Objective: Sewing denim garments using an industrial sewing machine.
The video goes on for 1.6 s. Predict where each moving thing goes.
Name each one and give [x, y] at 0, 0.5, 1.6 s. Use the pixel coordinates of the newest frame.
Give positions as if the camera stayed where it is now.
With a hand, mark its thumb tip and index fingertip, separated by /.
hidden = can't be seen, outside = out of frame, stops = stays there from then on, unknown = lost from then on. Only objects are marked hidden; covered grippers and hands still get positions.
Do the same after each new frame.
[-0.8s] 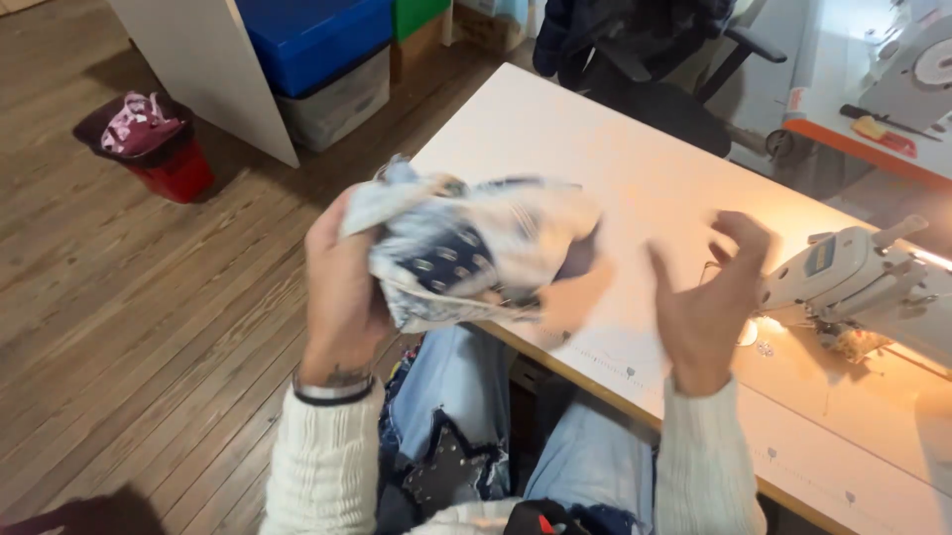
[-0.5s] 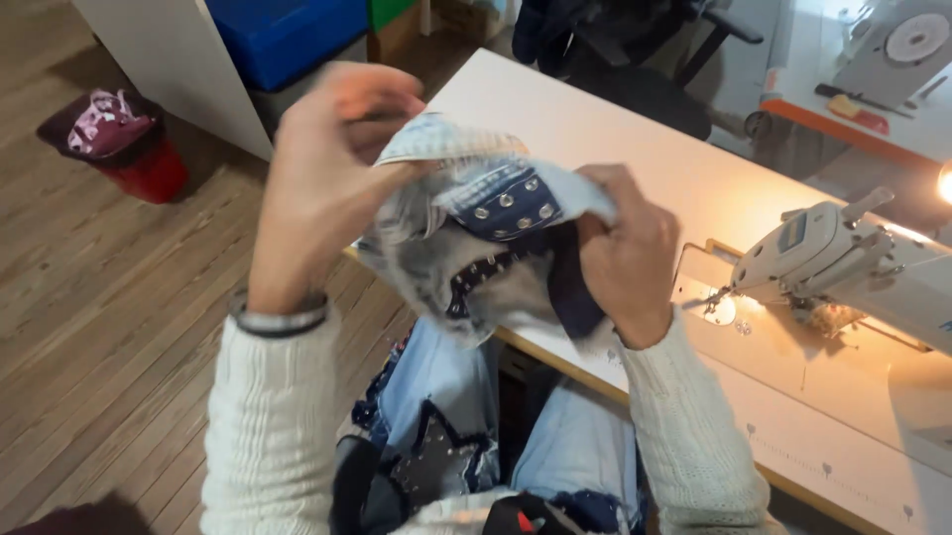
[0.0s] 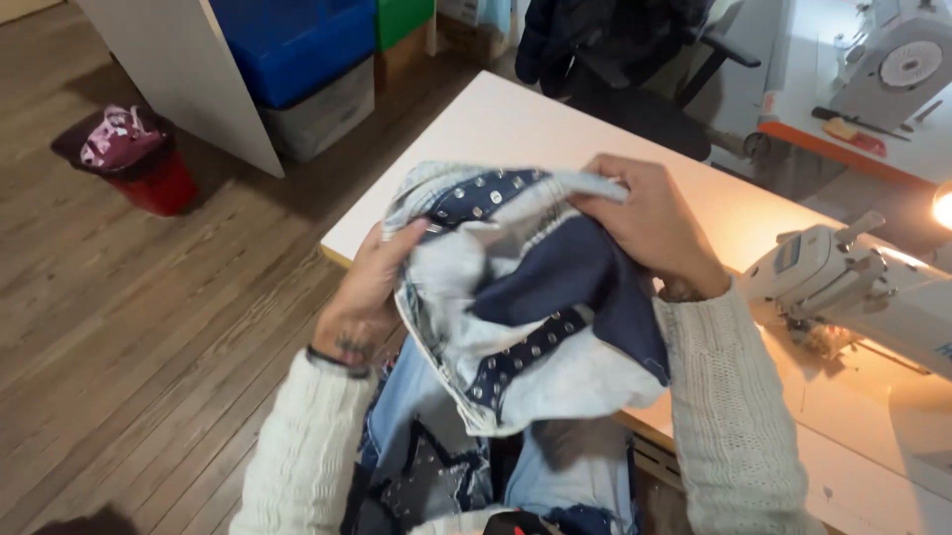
light blue denim garment with navy panels: [524, 297] [507, 332] [527, 270]
left hand: [430, 224]/[434, 216] [439, 277]/[459, 263] [526, 189]/[521, 201]
right hand: [562, 199]/[569, 199] [564, 234]/[569, 271] [614, 169]/[583, 218]

